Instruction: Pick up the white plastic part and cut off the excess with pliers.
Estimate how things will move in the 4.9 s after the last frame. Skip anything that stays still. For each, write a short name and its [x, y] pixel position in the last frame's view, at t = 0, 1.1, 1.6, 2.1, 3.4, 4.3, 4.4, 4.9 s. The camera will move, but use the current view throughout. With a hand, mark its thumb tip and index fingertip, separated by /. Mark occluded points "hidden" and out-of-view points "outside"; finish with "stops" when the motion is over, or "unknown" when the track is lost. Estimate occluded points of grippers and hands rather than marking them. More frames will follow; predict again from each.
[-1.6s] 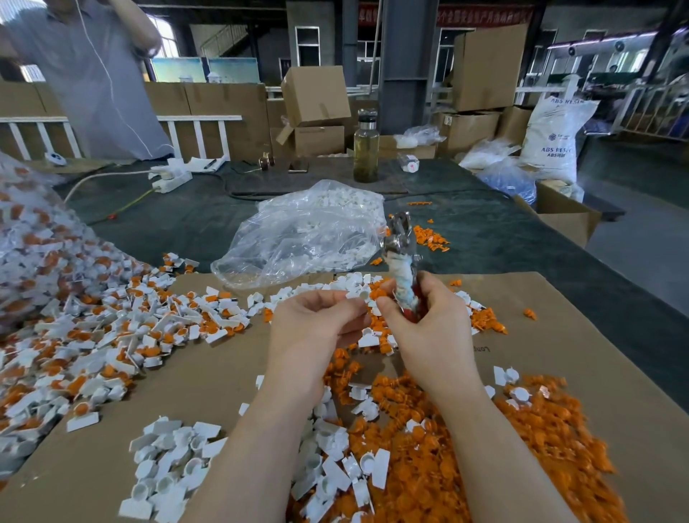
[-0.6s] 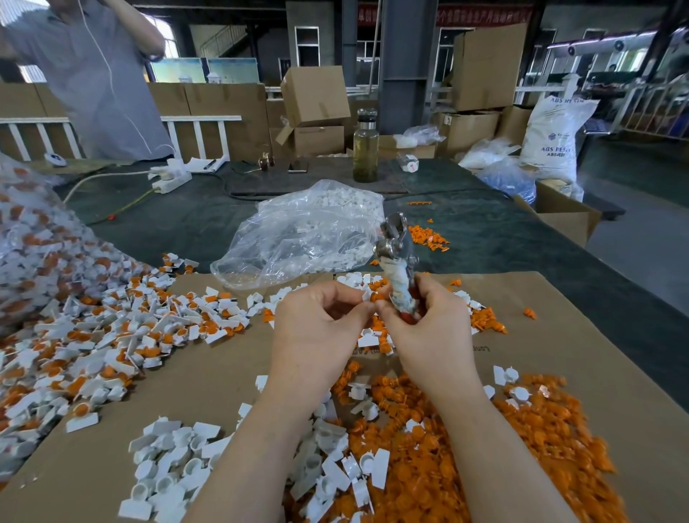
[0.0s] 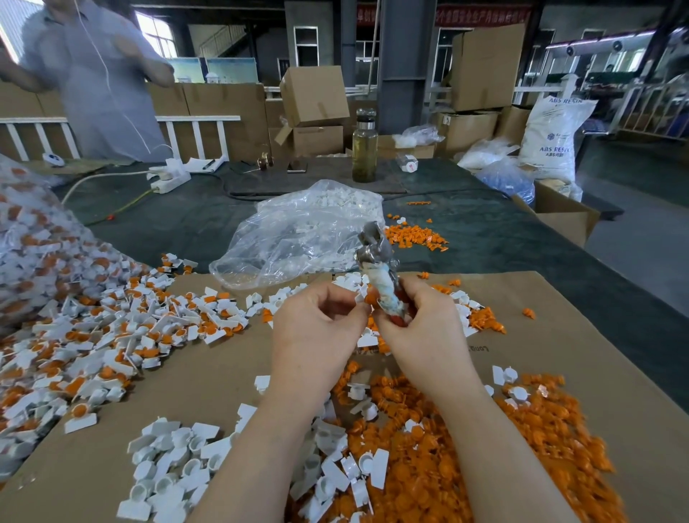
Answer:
pliers with taped handle: [381, 275] [401, 266] [386, 296] [370, 307] [374, 331] [373, 317] [374, 315] [391, 285]
small white plastic part: [361, 297] [360, 292] [338, 282] [328, 279] hidden hidden hidden hidden
left hand: [368, 296]/[365, 304] [368, 288]/[363, 295] [341, 282]/[341, 284] [333, 281]/[335, 283] [212, 295]/[221, 294] [329, 339]/[332, 332] [328, 338]/[335, 335] [345, 290]/[347, 295]
right hand: [374, 309]/[373, 299] [374, 288]/[376, 298] [374, 341]/[369, 330] [369, 352]/[363, 349] [378, 357]/[395, 360] [374, 341]/[383, 336] [377, 338]/[383, 334] [381, 316]/[384, 307]

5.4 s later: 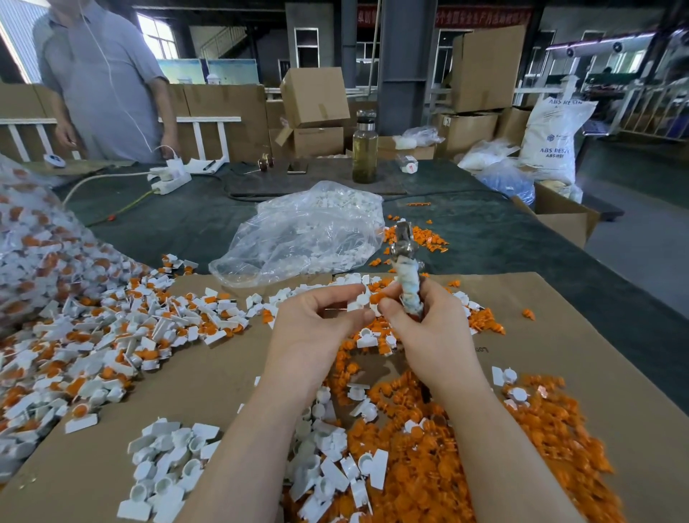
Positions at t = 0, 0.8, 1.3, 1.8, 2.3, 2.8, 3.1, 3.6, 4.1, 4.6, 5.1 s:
pliers with taped handle: [407, 271] [407, 269] [407, 267] [400, 268] [390, 274] [398, 269] [399, 268] [380, 307] [371, 310] [377, 310] [381, 304]
small white plastic part: [361, 300] [350, 287] [364, 288] [365, 288] [355, 293] [360, 291] [359, 290] [337, 280] [331, 281] [256, 294] hidden
left hand: [376, 306]/[367, 284] [357, 288]/[359, 286] [372, 293]/[369, 291] [374, 291]/[369, 292] [362, 286]/[358, 294] [367, 288]/[364, 294] [364, 286]/[363, 293] [340, 281]/[342, 283] [336, 283]/[338, 285] [255, 294]/[262, 292] [220, 279]/[223, 284]
right hand: [380, 296]/[383, 293] [373, 289]/[381, 289] [377, 286]/[388, 286] [375, 288]/[382, 283] [370, 303]/[371, 296] [372, 291]/[376, 293] [372, 291]/[377, 297] [363, 342]/[366, 338] [359, 339]/[363, 342] [367, 335]/[379, 338] [369, 327]/[384, 332]

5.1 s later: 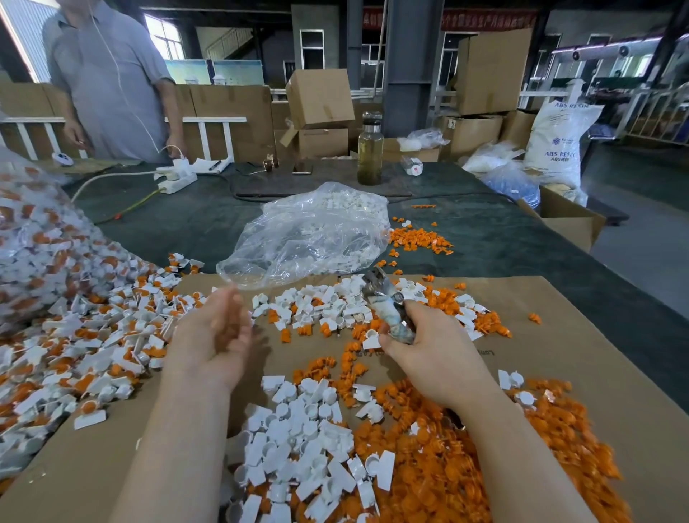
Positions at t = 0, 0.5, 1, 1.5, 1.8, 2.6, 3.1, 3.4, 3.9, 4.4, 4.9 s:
pliers with taped handle: [388, 306] [359, 296] [374, 327] [376, 348] [384, 321] [371, 328] [403, 276] [408, 264] [398, 268] stops
small white plastic part: hidden hidden hidden hidden hidden hidden [362, 316] [359, 306] [354, 294] [368, 293] [372, 290]
left hand: [228, 279]/[230, 284] [388, 317]/[378, 296] [339, 421]/[322, 347] [373, 401]/[343, 332] [377, 394]/[354, 330] [360, 357]/[357, 334] [355, 313]/[366, 302] [359, 299]/[367, 299] [357, 294]/[358, 297] [375, 302]/[373, 299] [377, 297]/[376, 294]
right hand: [375, 329]/[390, 335] [360, 348]/[358, 312] [385, 353]/[396, 352] [383, 374]/[394, 354] [391, 340]/[401, 333] [383, 354]/[401, 359] [391, 311]/[395, 319] [390, 297]/[389, 298] [378, 298]/[385, 305] [382, 293]/[392, 289] [379, 292]/[387, 289]

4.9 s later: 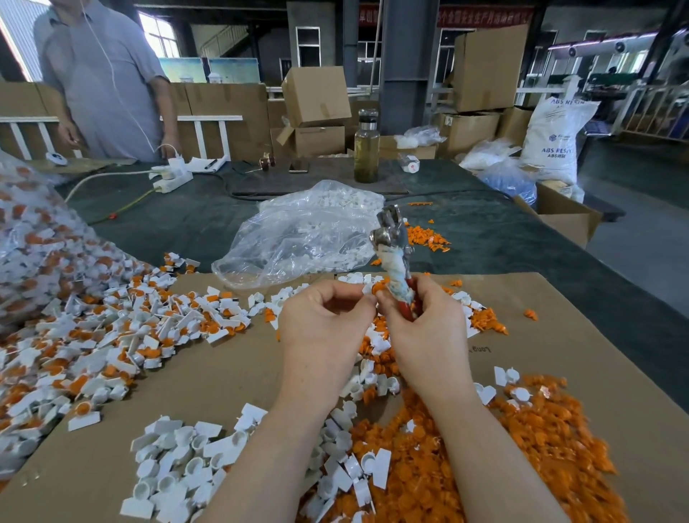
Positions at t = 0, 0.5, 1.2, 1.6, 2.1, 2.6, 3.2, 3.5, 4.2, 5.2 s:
pliers with taped handle: [394, 262] [393, 265] [382, 303] [394, 264] [393, 263] [395, 264] [378, 306] [372, 306] [375, 302] [376, 334]
small white plastic part: [367, 288] [352, 290] [330, 278] [352, 289] [364, 290] [364, 291] [332, 280] [329, 279] [268, 284] hidden
left hand: [372, 294]/[372, 291] [358, 287]/[355, 290] [333, 280]/[334, 279] [356, 287]/[352, 289] [368, 289]/[365, 292] [365, 290]/[364, 293] [336, 283]/[338, 283] [333, 281]/[336, 282] [273, 288]/[276, 286] [325, 379]/[321, 356]
right hand: [375, 290]/[382, 287] [375, 304]/[375, 303] [374, 350]/[365, 335] [376, 294]/[387, 310] [373, 290]/[385, 303] [376, 291]/[393, 315] [369, 352]/[373, 346] [373, 352]/[373, 353] [375, 334]/[377, 342] [386, 356]/[397, 351]

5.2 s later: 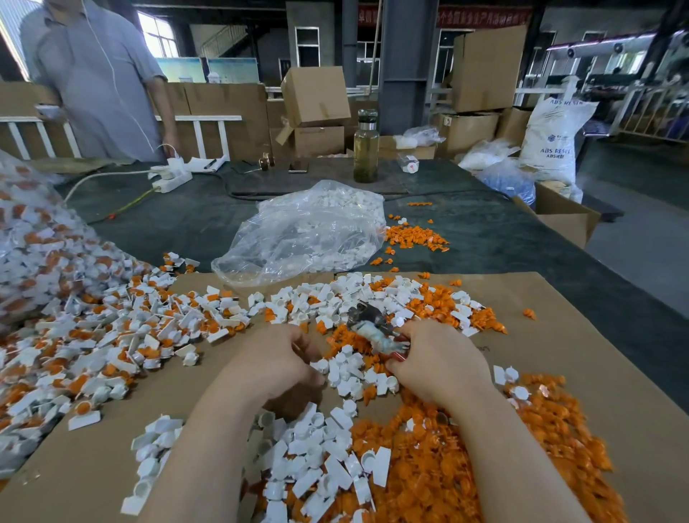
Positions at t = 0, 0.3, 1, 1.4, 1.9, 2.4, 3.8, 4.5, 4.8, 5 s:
pliers with taped handle: [376, 333] [372, 334] [398, 273] [400, 267] [406, 261] [404, 263] [382, 302] [377, 309] [373, 310] [371, 310]
small white plastic part: hidden hidden [333, 301] [355, 303] [358, 295] [365, 290] [339, 282] [334, 282] stops
left hand: [325, 378]/[321, 355] [329, 364]/[327, 361] [317, 291]/[329, 301] [350, 293]/[348, 292] [373, 299]/[357, 295] [380, 295]/[368, 291] [344, 285]/[344, 283] [341, 285]/[341, 283] [338, 287]/[337, 285] [337, 288]/[336, 286]
right hand: [386, 355]/[396, 350] [394, 357]/[395, 348] [377, 306]/[379, 306] [376, 299]/[375, 300] [380, 287]/[385, 285] [377, 291]/[388, 287] [369, 343]/[371, 333] [374, 363]/[363, 349] [382, 357]/[370, 355] [380, 351]/[369, 354]

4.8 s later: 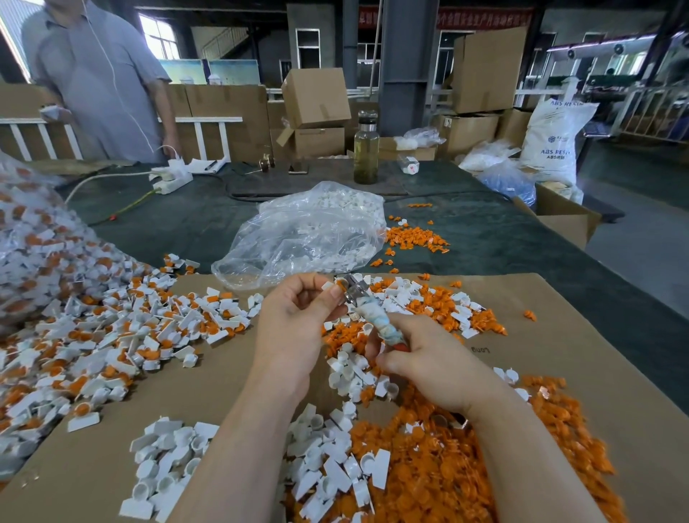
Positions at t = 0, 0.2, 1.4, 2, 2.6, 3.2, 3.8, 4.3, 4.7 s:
pliers with taped handle: [372, 312] [370, 311] [367, 335] [370, 329] [391, 282] [391, 270] [396, 269] [394, 270] [387, 270]
small white plastic part: hidden hidden hidden hidden [352, 313] [353, 300] [364, 294] [368, 297] [362, 295]
left hand: [337, 289]/[337, 287] [336, 289]/[336, 288] [327, 339]/[325, 326] [353, 385]/[342, 367] [359, 314]/[350, 315] [359, 306]/[352, 304] [369, 301]/[368, 300] [377, 298]/[373, 298] [370, 293]/[364, 300]
right hand: [381, 359]/[370, 356] [380, 352]/[369, 355] [376, 350]/[384, 351] [373, 349]/[384, 344] [380, 314]/[380, 293] [373, 299]/[376, 288] [375, 295]/[384, 291] [379, 300]/[385, 293] [375, 302]/[378, 290]

